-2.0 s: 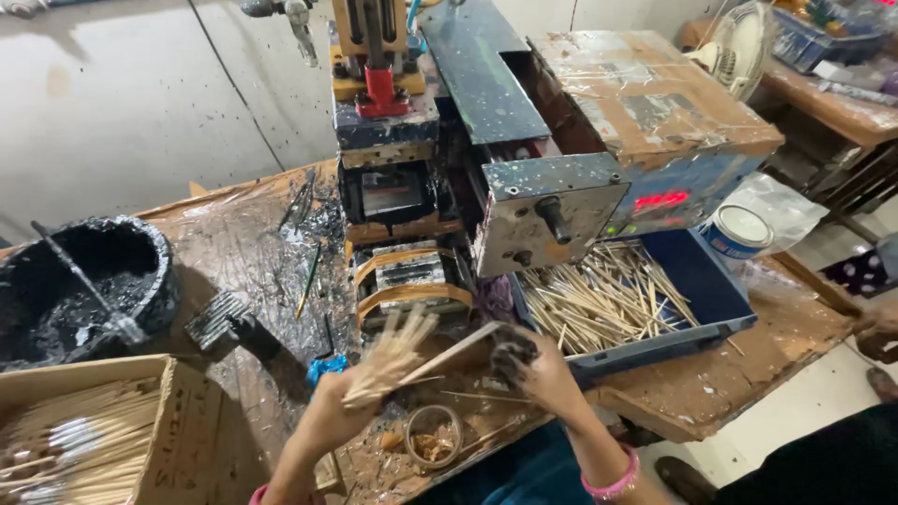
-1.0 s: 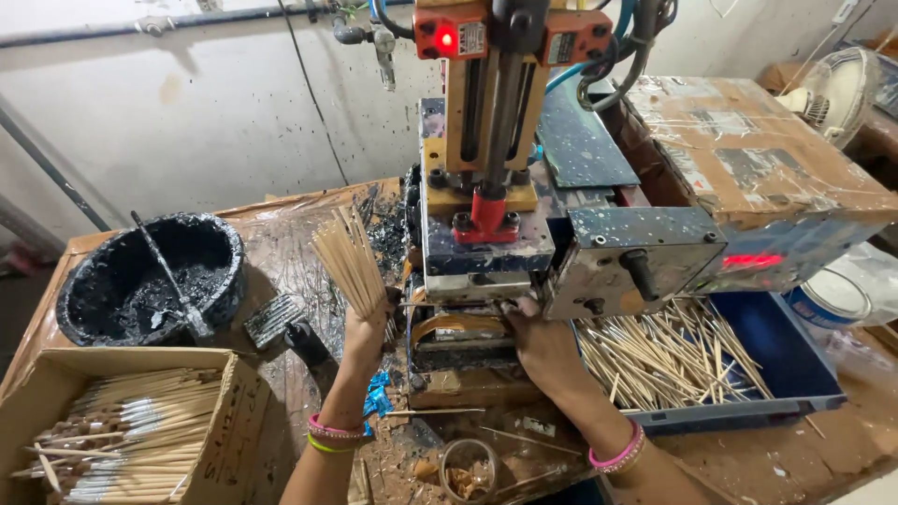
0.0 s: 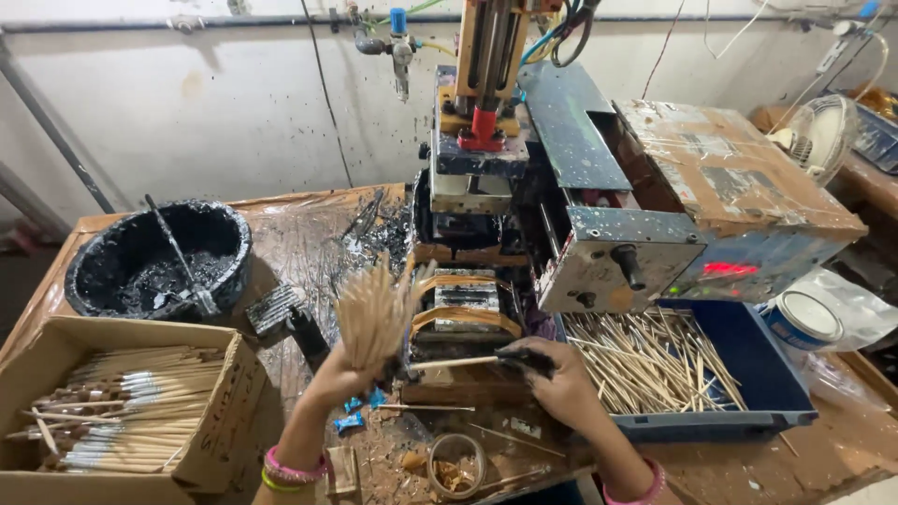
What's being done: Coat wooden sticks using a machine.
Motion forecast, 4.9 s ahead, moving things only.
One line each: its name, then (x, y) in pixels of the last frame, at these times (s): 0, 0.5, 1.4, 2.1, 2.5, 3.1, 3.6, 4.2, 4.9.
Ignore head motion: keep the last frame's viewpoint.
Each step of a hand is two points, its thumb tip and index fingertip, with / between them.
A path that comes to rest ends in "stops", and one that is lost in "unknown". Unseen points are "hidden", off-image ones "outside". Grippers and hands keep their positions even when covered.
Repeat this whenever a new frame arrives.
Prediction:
bundle of wooden sticks: (375, 320) (362, 250) (309, 324) (363, 248) (361, 248) (296, 323) (377, 313) (354, 255) (263, 413)
wooden stick: (456, 362) (453, 287) (636, 367) hidden hidden hidden hidden hidden hidden
wooden stick: hidden hidden hidden (448, 289) (451, 288) (552, 324) hidden hidden hidden
wooden stick: hidden hidden hidden hidden hidden hidden (470, 356) (444, 290) (628, 363)
left hand: (385, 360)/(395, 338) (392, 281)/(396, 288) (347, 343)/(351, 336) (387, 281)/(393, 286) (389, 283)/(391, 279) (327, 340)/(328, 335) (392, 351)/(400, 330) (383, 293)/(386, 287) (324, 410)/(321, 389)
right hand: (525, 369)/(508, 352) (521, 314)/(504, 289) (637, 382)/(648, 363) (511, 307)/(493, 286) (516, 315)/(503, 298) (596, 371)/(597, 352) (518, 355)/(511, 345) (512, 312)/(494, 282) (649, 385)/(649, 366)

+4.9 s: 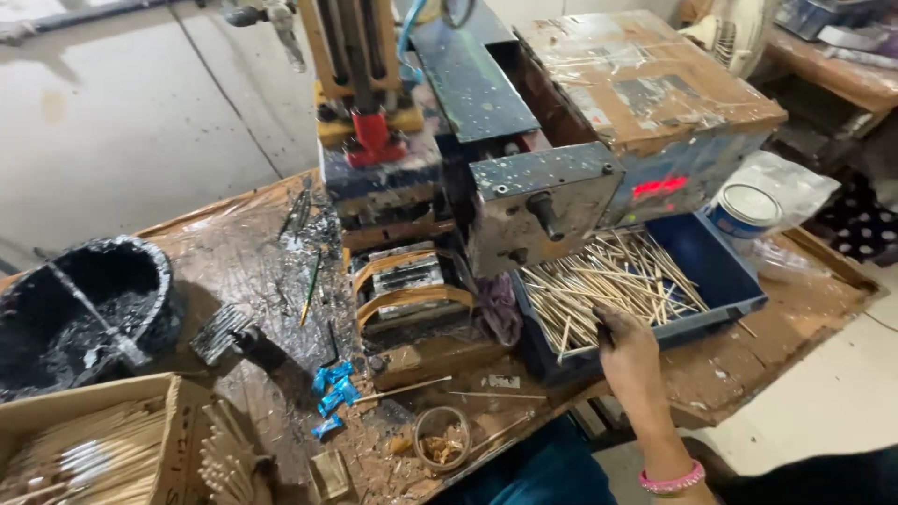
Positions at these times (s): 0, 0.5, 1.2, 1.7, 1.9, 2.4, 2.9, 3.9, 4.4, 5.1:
bundle of wooden sticks: (227, 456) (323, 361) (274, 265) (212, 365) (290, 390) (259, 274) (276, 274) (367, 355) (278, 276) (255, 280)
wooden stick: hidden (406, 354) (379, 277) (480, 294) hidden hidden hidden hidden hidden hidden
wooden stick: hidden hidden hidden hidden hidden hidden hidden (430, 360) (385, 282) (372, 270)
left hand: (294, 433)/(285, 413) (343, 388)/(349, 369) (319, 291)/(317, 276) (256, 375)/(249, 362) (326, 399)/(329, 386) (304, 300)/(308, 303) (320, 297)/(323, 292) (363, 398)/(371, 397) (319, 299)/(321, 291) (300, 301)/(304, 293)
right hand: (601, 325)/(598, 307) (451, 337)/(441, 327) (448, 283)/(430, 266) (532, 320)/(528, 303) (547, 350)/(552, 336) (445, 298)/(408, 279) (449, 288)/(431, 270) (477, 341)/(467, 335) (457, 292)/(432, 269) (437, 273)/(429, 266)

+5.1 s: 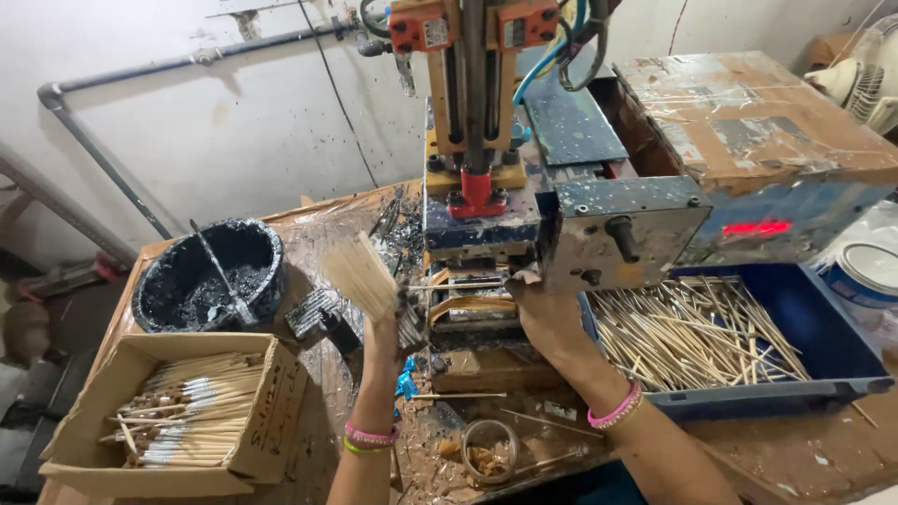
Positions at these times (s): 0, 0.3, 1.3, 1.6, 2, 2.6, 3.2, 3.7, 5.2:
bundle of wooden sticks: (361, 278) (317, 359) (377, 278) (375, 280) (343, 318) (370, 290) (378, 278) (326, 391) (378, 268)
wooden stick: hidden hidden (466, 298) (462, 300) (591, 328) hidden hidden hidden hidden
wooden stick: hidden hidden hidden hidden hidden (459, 317) (467, 296) (556, 325) hidden
left hand: (393, 303)/(397, 297) (373, 409)/(371, 395) (407, 303)/(407, 298) (402, 307)/(405, 301) (381, 343)/(379, 336) (395, 317)/(401, 317) (409, 303)/(411, 304) (335, 409)/(332, 390) (409, 298)/(412, 299)
right hand: (521, 299)/(515, 291) (668, 391)/(672, 371) (528, 316)/(511, 294) (519, 305)/(509, 290) (628, 371)/(630, 354) (524, 339)/(500, 310) (529, 315)/(513, 295) (608, 355)/(605, 338) (522, 299)/(510, 289)

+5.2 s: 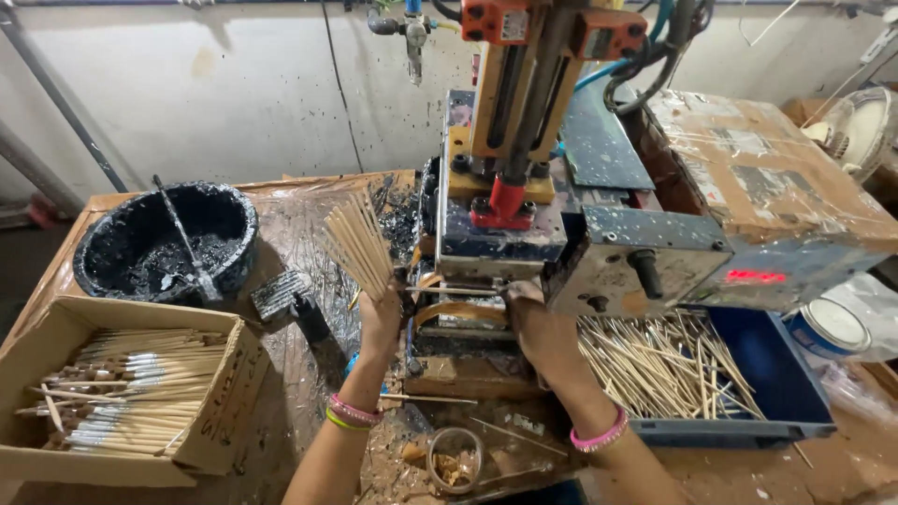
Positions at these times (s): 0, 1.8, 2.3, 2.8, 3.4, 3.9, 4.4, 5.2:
bundle of wooden sticks: (362, 250) (381, 230) (367, 338) (348, 254) (354, 252) (283, 323) (413, 353) (361, 253)
wooden stick: hidden hidden (409, 333) (432, 298) (435, 285) (559, 324) hidden hidden
wooden stick: hidden hidden hidden hidden hidden hidden (474, 377) (442, 289)
left hand: (392, 286)/(396, 287) (414, 265)/(415, 265) (382, 373)/(382, 370) (373, 291)/(376, 296) (387, 277)/(390, 277) (324, 354)/(322, 350) (404, 381)/(414, 371) (392, 280)/(397, 285)

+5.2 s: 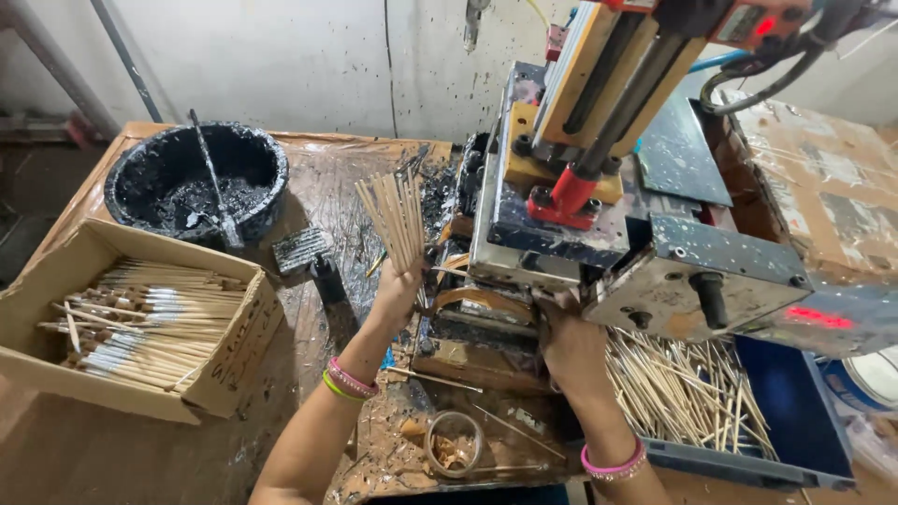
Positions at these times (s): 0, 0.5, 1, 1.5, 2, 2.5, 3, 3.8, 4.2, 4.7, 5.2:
bundle of wooden sticks: (394, 224) (320, 299) (426, 323) (406, 209) (406, 216) (299, 358) (375, 231) (392, 216) (408, 363) (373, 212) (393, 208)
wooden stick: hidden hidden (493, 378) (482, 270) (478, 270) hidden hidden hidden hidden hidden hidden
wooden stick: hidden hidden hidden hidden hidden hidden (471, 294) (488, 268) hidden hidden hidden
wooden stick: hidden hidden hidden hidden hidden hidden hidden hidden (467, 354) (463, 276) (479, 267)
left hand: (422, 258)/(426, 264) (355, 331)/(354, 329) (425, 369)/(435, 365) (425, 247)/(427, 262) (413, 258)/(414, 265) (323, 378)/(324, 373) (403, 271)/(407, 280) (415, 251)/(423, 266) (410, 389)/(415, 379) (400, 251)/(402, 262) (423, 245)/(426, 256)
right hand: (547, 315)/(538, 293) (650, 404)/(653, 386) (556, 390)/(545, 376) (543, 315)/(535, 289) (532, 297)/(536, 282) (626, 412)/(634, 389) (535, 328)/(520, 302) (550, 309)/(549, 299) (614, 421)/(626, 392) (533, 309)/(512, 285) (543, 307)/(530, 279)

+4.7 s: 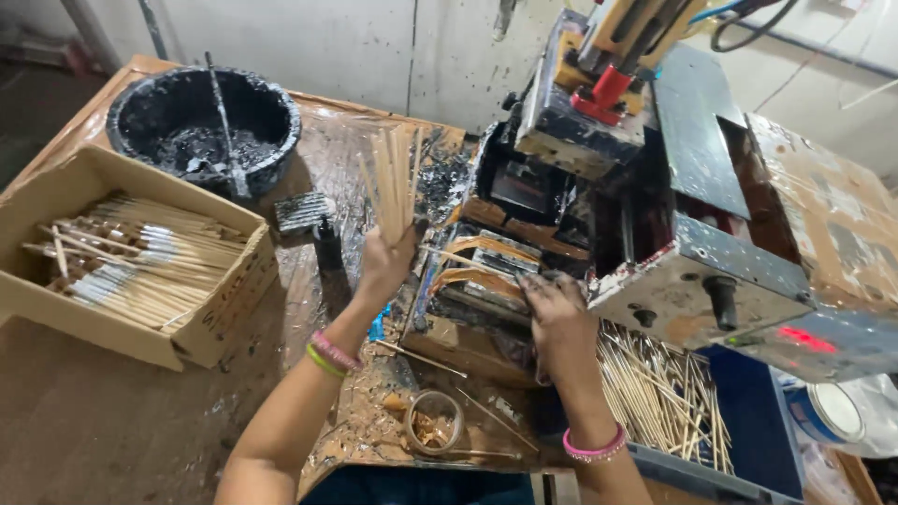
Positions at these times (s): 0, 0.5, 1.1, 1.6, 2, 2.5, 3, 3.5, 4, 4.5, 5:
bundle of wooden sticks: (393, 189) (411, 190) (326, 263) (454, 314) (419, 186) (412, 197) (321, 288) (415, 280) (430, 196) (393, 227) (486, 381)
wooden stick: (474, 264) (489, 258) (571, 335) hidden hidden hidden hidden hidden hidden hidden hidden
wooden stick: hidden hidden hidden (502, 368) (489, 255) (486, 262) hidden hidden hidden hidden hidden
wooden stick: hidden hidden hidden hidden hidden hidden hidden (483, 340) (492, 260) (528, 304) hidden
left hand: (414, 231)/(414, 243) (435, 230)/(437, 242) (345, 299)/(348, 293) (438, 346)/(448, 342) (433, 230)/(443, 230) (432, 234)/(438, 239) (355, 323)/(367, 322) (407, 316)/(416, 319) (439, 239)/(441, 248) (404, 269)/(409, 272) (450, 389)/(459, 384)
right hand: (541, 303)/(524, 277) (551, 303)/(541, 274) (598, 385)/(605, 367) (559, 390)/(553, 375) (546, 296)/(534, 269) (547, 299)/(547, 290) (643, 434)/(653, 415) (555, 366)/(547, 345) (547, 303)/(543, 275) (561, 337)/(563, 321) (558, 399)/(557, 386)

